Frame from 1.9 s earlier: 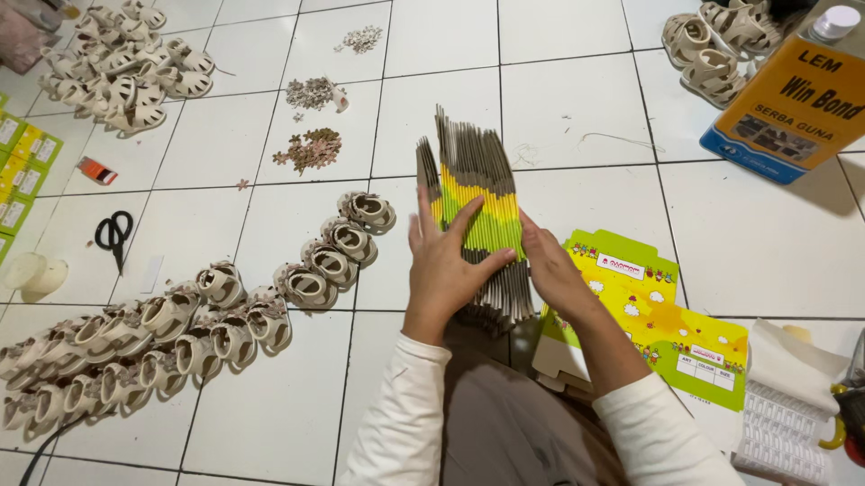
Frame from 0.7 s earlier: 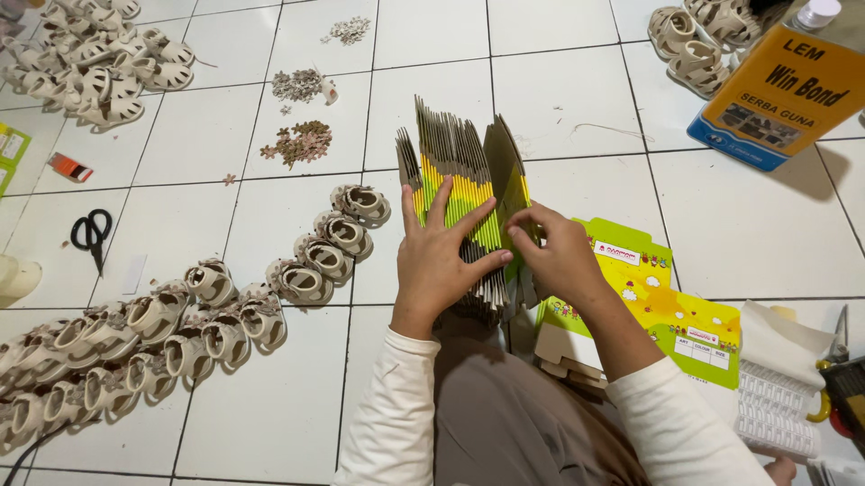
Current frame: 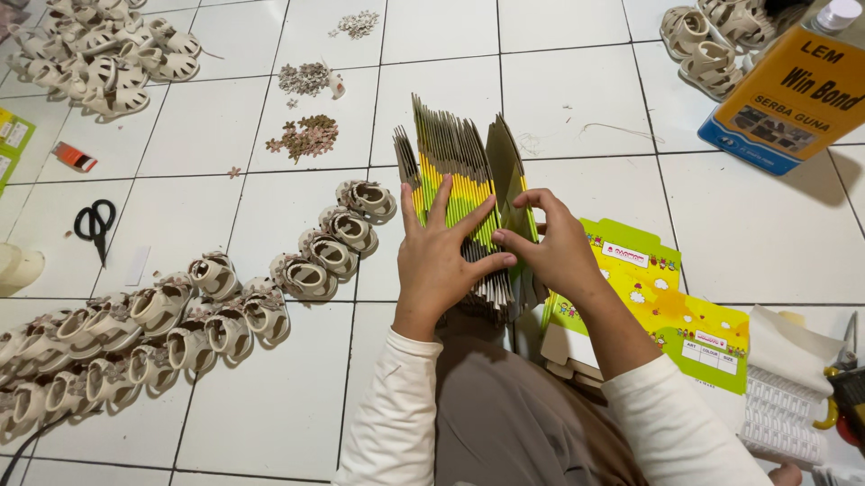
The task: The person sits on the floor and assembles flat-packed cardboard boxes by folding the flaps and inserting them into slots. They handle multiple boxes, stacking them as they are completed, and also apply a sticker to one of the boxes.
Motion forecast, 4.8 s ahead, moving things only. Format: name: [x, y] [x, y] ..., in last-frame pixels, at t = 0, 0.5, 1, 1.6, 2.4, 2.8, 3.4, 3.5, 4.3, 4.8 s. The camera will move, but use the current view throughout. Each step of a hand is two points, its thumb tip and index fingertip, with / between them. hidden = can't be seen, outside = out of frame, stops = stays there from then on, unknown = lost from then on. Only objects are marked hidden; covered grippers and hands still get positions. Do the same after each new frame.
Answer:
right hand: [496, 237]/[521, 206] [511, 232]/[510, 207] [490, 243]/[513, 222] [506, 226]/[514, 184] [507, 230]/[522, 227] [504, 234]/[520, 230] [497, 233]/[519, 223] [496, 233]/[516, 224] [494, 236]/[517, 230] [513, 226]/[513, 218]

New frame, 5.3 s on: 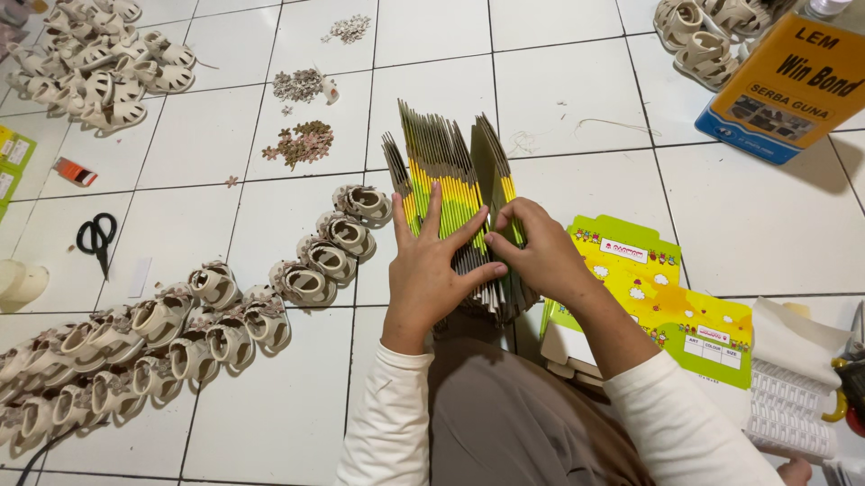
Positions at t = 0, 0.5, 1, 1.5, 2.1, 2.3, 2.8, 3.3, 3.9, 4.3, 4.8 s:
left hand: [507, 274]/[485, 210] [510, 281]/[484, 211] [510, 279]/[482, 207] [510, 281]/[480, 206] [510, 281]/[479, 206] [511, 282]/[479, 204] [511, 282]/[474, 203] stops
right hand: [489, 236]/[506, 225] [487, 240]/[516, 230] [486, 240]/[508, 229] [485, 237]/[507, 232] [499, 235]/[500, 224] [495, 230]/[503, 230] [483, 238]/[505, 233] [474, 245]/[504, 233] [489, 239]/[493, 224] [469, 240]/[494, 227] [476, 237]/[490, 227]

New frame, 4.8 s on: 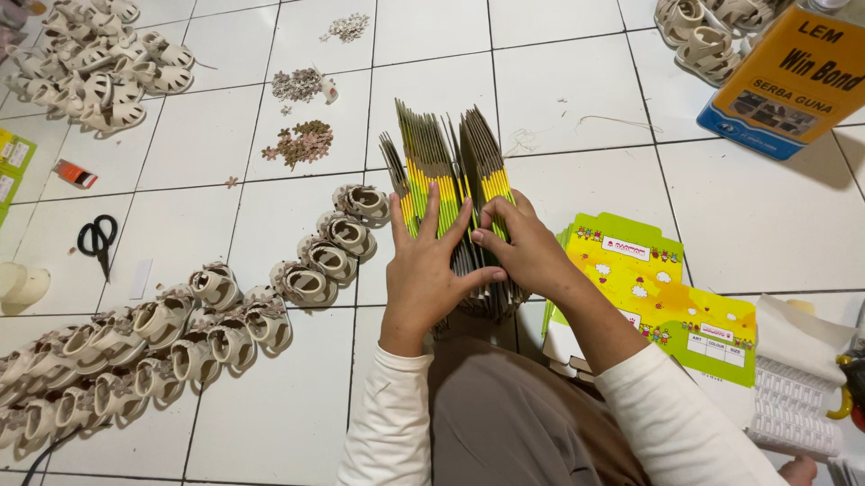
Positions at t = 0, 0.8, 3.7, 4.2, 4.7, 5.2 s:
stack of flat green-yellow cardboard boxes: [428, 205] [419, 199] hidden hidden [452, 187] [458, 209]
left hand: [505, 278]/[469, 205] [460, 249]/[453, 237] unknown
right hand: [477, 236]/[492, 226] [505, 237]/[539, 155] unknown

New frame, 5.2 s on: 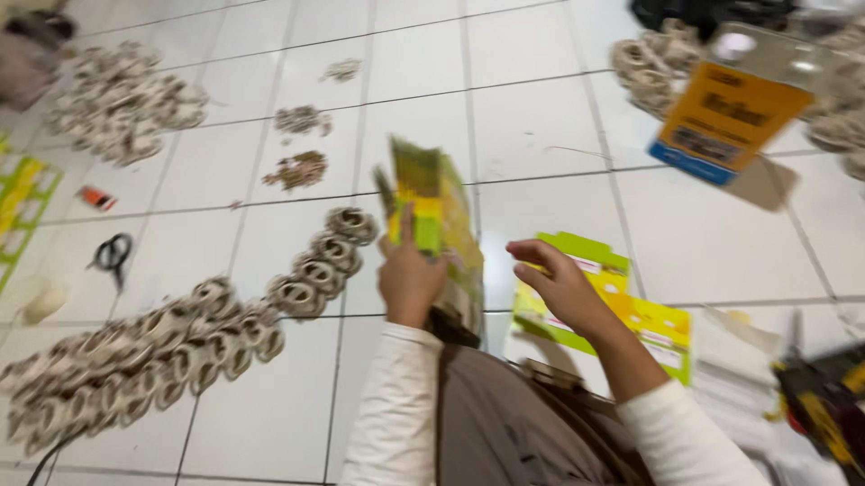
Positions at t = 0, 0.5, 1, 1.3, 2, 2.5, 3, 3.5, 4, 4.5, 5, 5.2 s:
stack of flat green-yellow cardboard boxes: [430, 227] [429, 231] [440, 231] [450, 230] stops
left hand: [448, 256]/[404, 206] [425, 236]/[378, 202] [419, 229]/[406, 205] [469, 253]/[418, 203] [472, 252]/[427, 206] stops
right hand: [519, 266]/[512, 249] [442, 255]/[458, 209] [468, 248]/[467, 224] [484, 239]/[483, 228] [492, 236]/[503, 215] [481, 241]/[507, 234] [475, 242]/[498, 232] [478, 233]/[490, 229] [476, 238]/[481, 228] [463, 237]/[484, 227] stops

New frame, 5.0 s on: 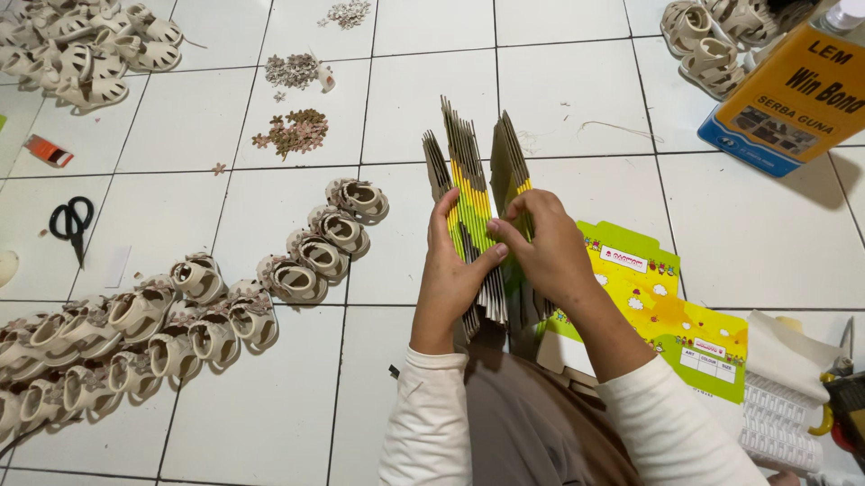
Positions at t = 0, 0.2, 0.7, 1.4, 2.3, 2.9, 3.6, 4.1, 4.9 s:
left hand: [505, 249]/[456, 191] [505, 249]/[455, 190] [505, 250]/[453, 190] [499, 249]/[449, 190] [483, 248]/[440, 196] [481, 246]/[436, 198] [482, 247]/[441, 198] stops
right hand: [500, 224]/[518, 216] [498, 226]/[515, 214] [492, 233]/[516, 226] [486, 231]/[515, 220] [487, 229]/[501, 219] [482, 232]/[505, 225] [480, 231]/[506, 223] [486, 226]/[504, 220] [476, 226]/[491, 219]

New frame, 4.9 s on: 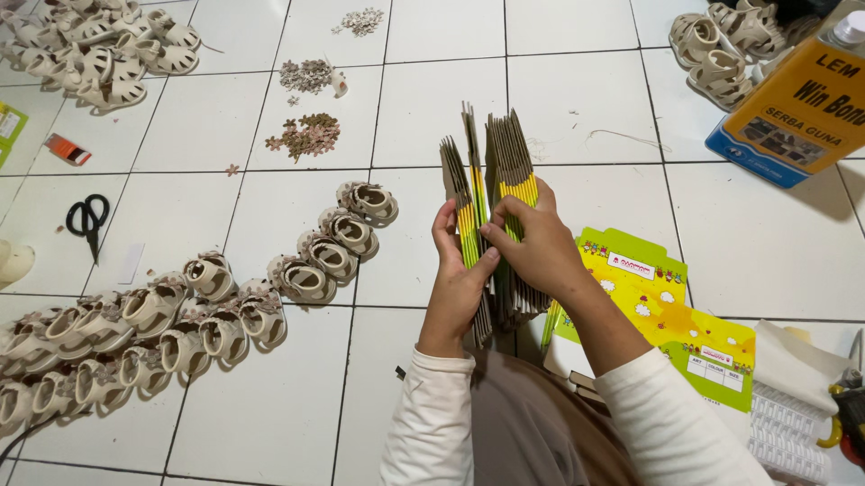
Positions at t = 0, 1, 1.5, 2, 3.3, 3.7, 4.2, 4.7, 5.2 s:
left hand: [495, 250]/[455, 200] [489, 251]/[448, 201] [493, 254]/[450, 201] [480, 239]/[449, 200] [483, 254]/[446, 198] [484, 254]/[445, 198] [489, 257]/[447, 199] [484, 257]/[448, 201] [482, 233]/[443, 208]
right hand: [485, 230]/[499, 224] [495, 229]/[494, 213] [480, 238]/[506, 226] [475, 230]/[489, 218] [470, 234]/[478, 217] [471, 236]/[479, 216] [465, 241]/[482, 221] [467, 239]/[482, 221] [515, 231]/[506, 206]

